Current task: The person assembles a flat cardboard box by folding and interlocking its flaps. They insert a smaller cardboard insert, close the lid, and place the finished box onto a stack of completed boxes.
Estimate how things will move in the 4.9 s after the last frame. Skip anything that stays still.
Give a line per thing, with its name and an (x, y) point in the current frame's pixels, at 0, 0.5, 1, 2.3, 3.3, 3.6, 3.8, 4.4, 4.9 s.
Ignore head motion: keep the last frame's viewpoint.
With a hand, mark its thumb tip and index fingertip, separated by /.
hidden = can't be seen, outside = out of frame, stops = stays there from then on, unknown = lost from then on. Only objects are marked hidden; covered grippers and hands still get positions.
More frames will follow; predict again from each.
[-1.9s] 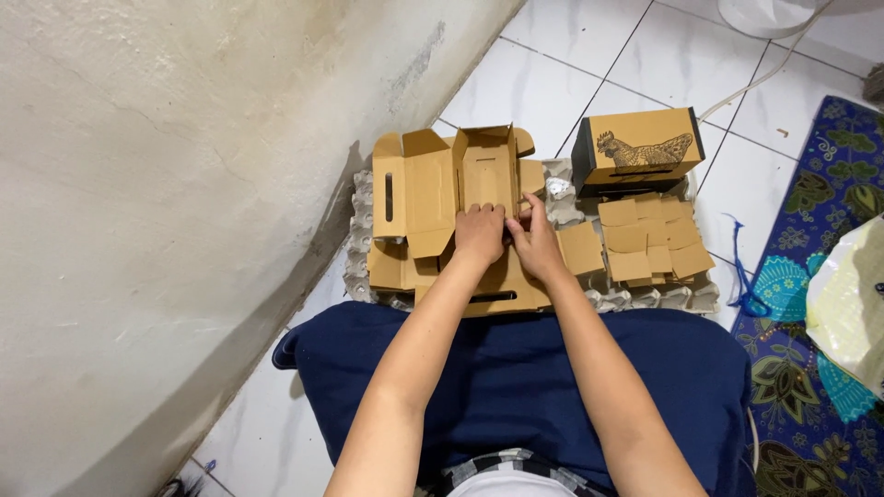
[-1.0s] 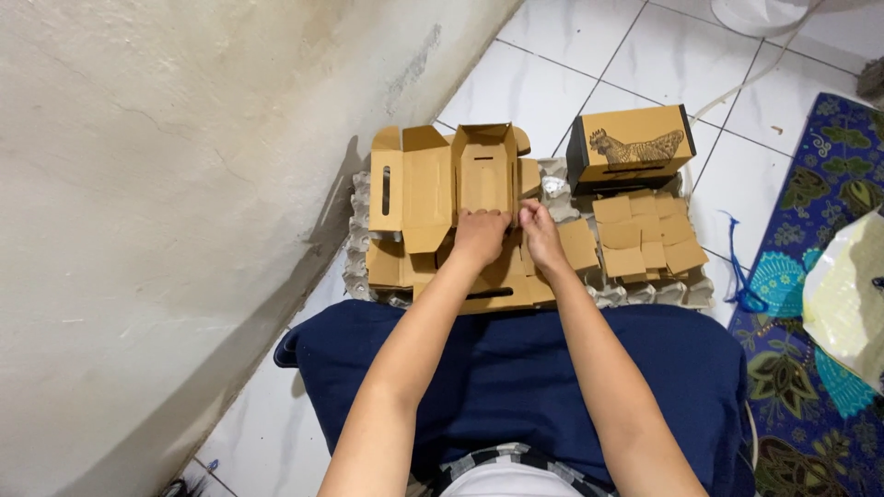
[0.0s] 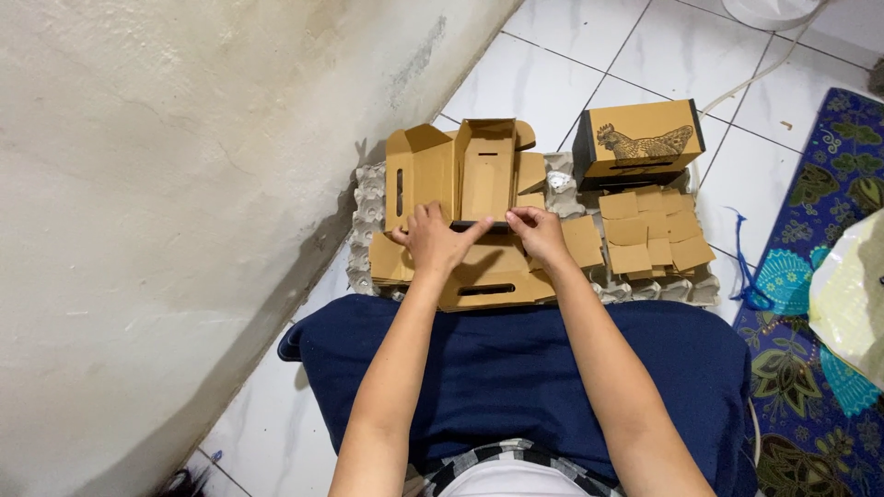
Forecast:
brown cardboard box with handle lid: (459, 179) (466, 194) (482, 201) (479, 217) (458, 204) (445, 209) (454, 193) (509, 184) (506, 187)
left hand: (490, 213)/(439, 204) (485, 257)/(440, 205) (475, 277)/(456, 204) (472, 276)/(471, 239) (433, 258)/(437, 246) (429, 274)/(429, 264) (419, 255)/(424, 239) (431, 236)/(446, 192) (431, 234)/(442, 211)
right hand: (506, 215)/(510, 209) (490, 236)/(488, 252) (530, 188)/(550, 173) (507, 193)/(523, 192) (487, 177)/(492, 167) (478, 197)/(480, 187) (497, 177)/(502, 166) (521, 212)/(553, 197) (573, 200)/(590, 170)

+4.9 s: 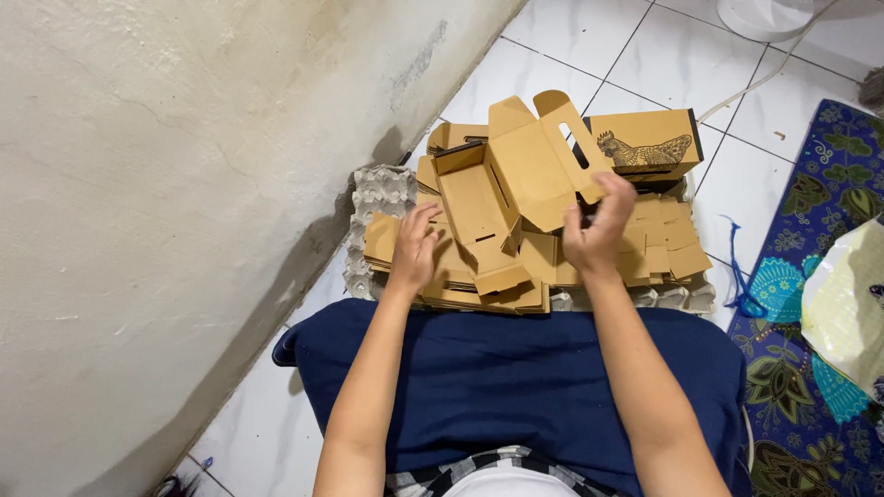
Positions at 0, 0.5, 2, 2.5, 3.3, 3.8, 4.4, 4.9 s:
brown cardboard box with handle lid: (508, 189) (505, 191) (507, 190) (503, 185) (502, 187) (503, 188) (471, 204) (464, 210)
left hand: (433, 234)/(444, 212) (455, 256)/(459, 224) (477, 230)/(475, 229) (448, 215)/(441, 188) (460, 220)/(457, 229) (478, 241)/(468, 236) (497, 255)/(486, 247) (420, 210)/(410, 200)
right hand: (575, 203)/(592, 173) (522, 228)/(513, 214) (497, 273)/(491, 239) (489, 222)/(502, 192) (480, 228)/(488, 226) (480, 229)/(490, 232) (493, 239)/(494, 217) (489, 250)/(507, 216)

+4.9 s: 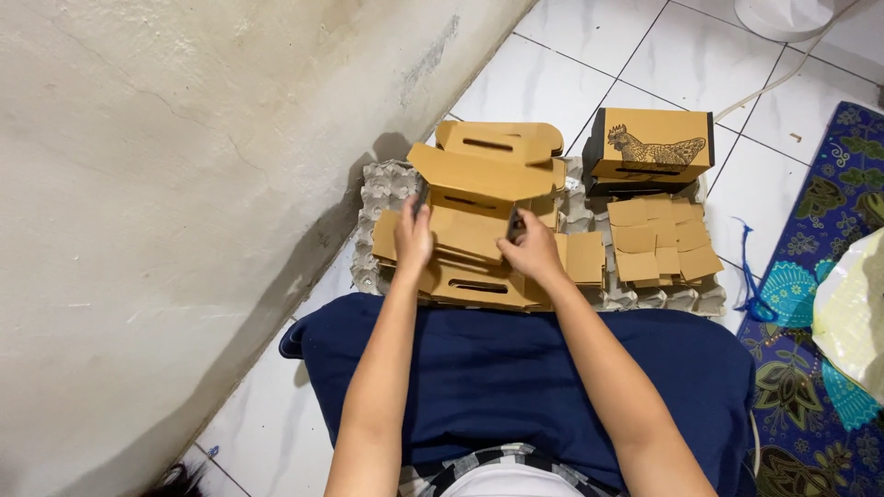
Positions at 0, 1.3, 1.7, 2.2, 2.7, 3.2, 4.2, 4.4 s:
brown cardboard box with handle lid: (472, 204) (497, 185) (493, 189) stops
long slotted cardboard divider: hidden hidden hidden hidden (670, 235) (532, 215) (518, 230) (535, 237)
left hand: (428, 204)/(418, 193) (429, 175)/(422, 163) (433, 191)/(423, 185) (447, 203)/(447, 203) (450, 206)/(420, 194) (531, 233)/(531, 236) (493, 233)/(490, 227) (513, 238)/(510, 231)
right hand: (496, 246)/(515, 212) (564, 163)/(581, 142) (568, 176)/(584, 163) (658, 211)/(663, 203) (618, 255)/(660, 228) (524, 253)/(543, 194) (568, 219)/(581, 202) (542, 214)/(549, 215)

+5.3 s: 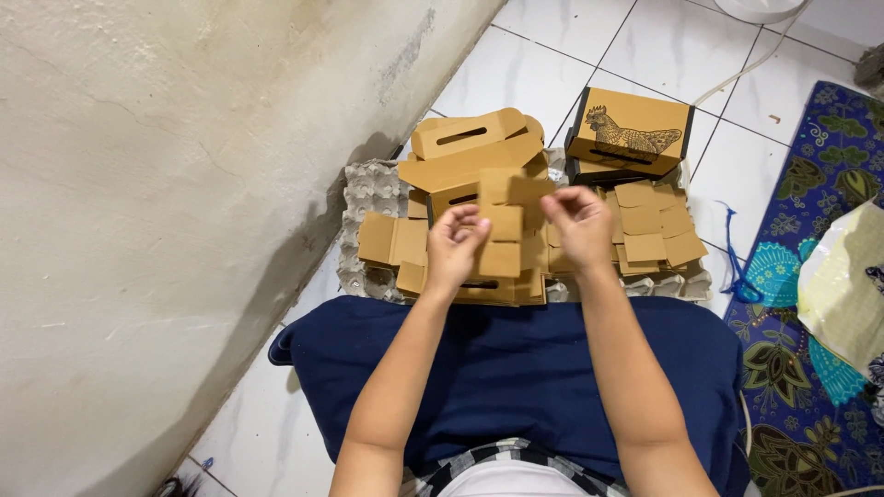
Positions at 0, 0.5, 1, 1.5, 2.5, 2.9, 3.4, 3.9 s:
long slotted cardboard divider: (500, 222) (450, 200) (498, 175) (476, 215) (482, 221) stops
left hand: (487, 223)/(477, 209) (438, 205)/(421, 197) (450, 202)/(435, 193) (453, 238)/(428, 205) (456, 233)/(464, 224) stops
right hand: (541, 199)/(549, 196) (581, 206)/(589, 197) (514, 190)/(520, 179) (519, 207)/(502, 205) (511, 219)/(506, 215) (519, 214)/(516, 220) (520, 217)/(518, 213) (575, 223)/(582, 209)

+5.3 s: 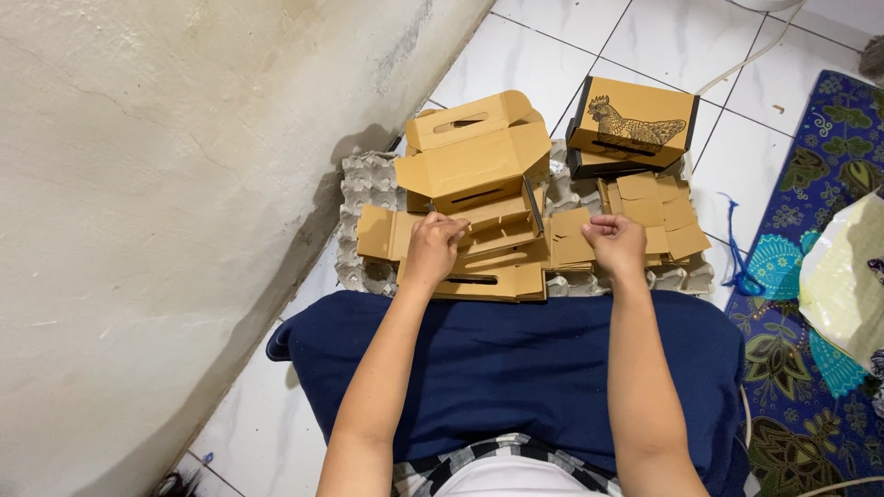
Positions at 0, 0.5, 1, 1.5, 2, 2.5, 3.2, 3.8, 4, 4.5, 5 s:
long slotted cardboard divider: (486, 221) (485, 221) (478, 222) (481, 224) (479, 223) (479, 222) (481, 218) (485, 218) (485, 218) (461, 222) (458, 224)
short slotted cardboard divider: (608, 221) (587, 200) (493, 210) (489, 217) (491, 215) (492, 212) (498, 226) stops
short slotted cardboard divider: hidden hidden hidden hidden hidden hidden hidden (607, 224) (586, 225) (470, 207) (465, 213)
right hand: (582, 229)/(592, 220) (608, 197)/(612, 196) (510, 212)/(507, 201) (500, 221)/(496, 211) (497, 220)/(494, 210) (496, 220)/(493, 208) (495, 210)/(510, 184) (574, 241)/(594, 229) (589, 228)/(600, 221) (480, 213)/(476, 196) (475, 224)/(467, 217)

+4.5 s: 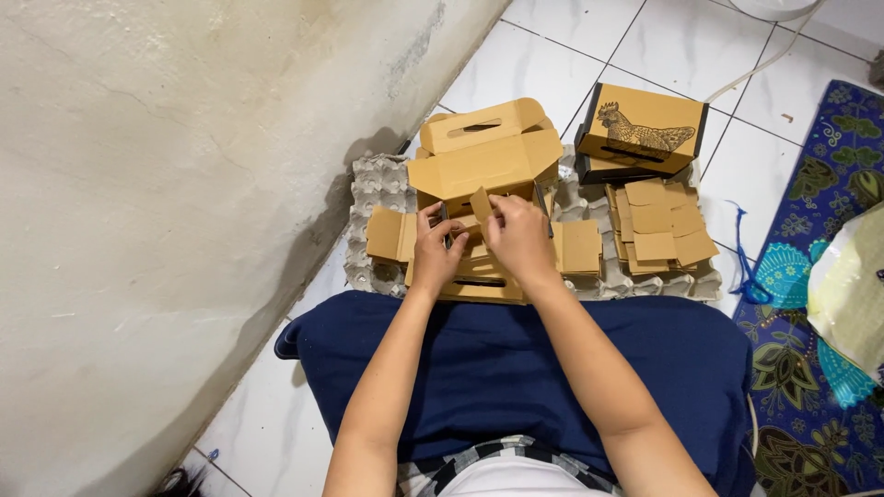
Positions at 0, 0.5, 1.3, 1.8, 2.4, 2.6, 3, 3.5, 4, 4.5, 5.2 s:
brown cardboard box with handle lid: (485, 181) (485, 183) (486, 183) (487, 186) (497, 192) (498, 193) (495, 192) (491, 194) (489, 190) (489, 188) (495, 229)
long slotted cardboard divider: (472, 225) (469, 227) (469, 226) (470, 227) (495, 235) (495, 235) (495, 235) (495, 235) (495, 235) (495, 235) hidden
short slotted cardboard divider: (482, 210) (476, 216) (478, 220) (479, 222) (479, 235) (479, 235) (479, 235) (479, 235) (479, 235) (479, 235) hidden
left hand: (466, 233)/(463, 229) (463, 234)/(462, 230) (459, 239)/(463, 228) (459, 237)/(464, 228) (456, 237)/(461, 226) (455, 237)/(459, 224) (445, 239)/(437, 216) (431, 199)/(418, 191) (430, 204)/(408, 184) (439, 204)/(435, 192) (440, 226)/(428, 208)
right hand: (491, 216)/(487, 199) (485, 228)/(477, 220) (484, 228)/(480, 222) (484, 227)/(478, 219) (547, 203)/(557, 192) (545, 206)/(547, 199) (543, 205)/(544, 196) (537, 209)/(544, 199) (541, 213)/(562, 160) (540, 188)/(544, 181) (537, 221)/(542, 214)

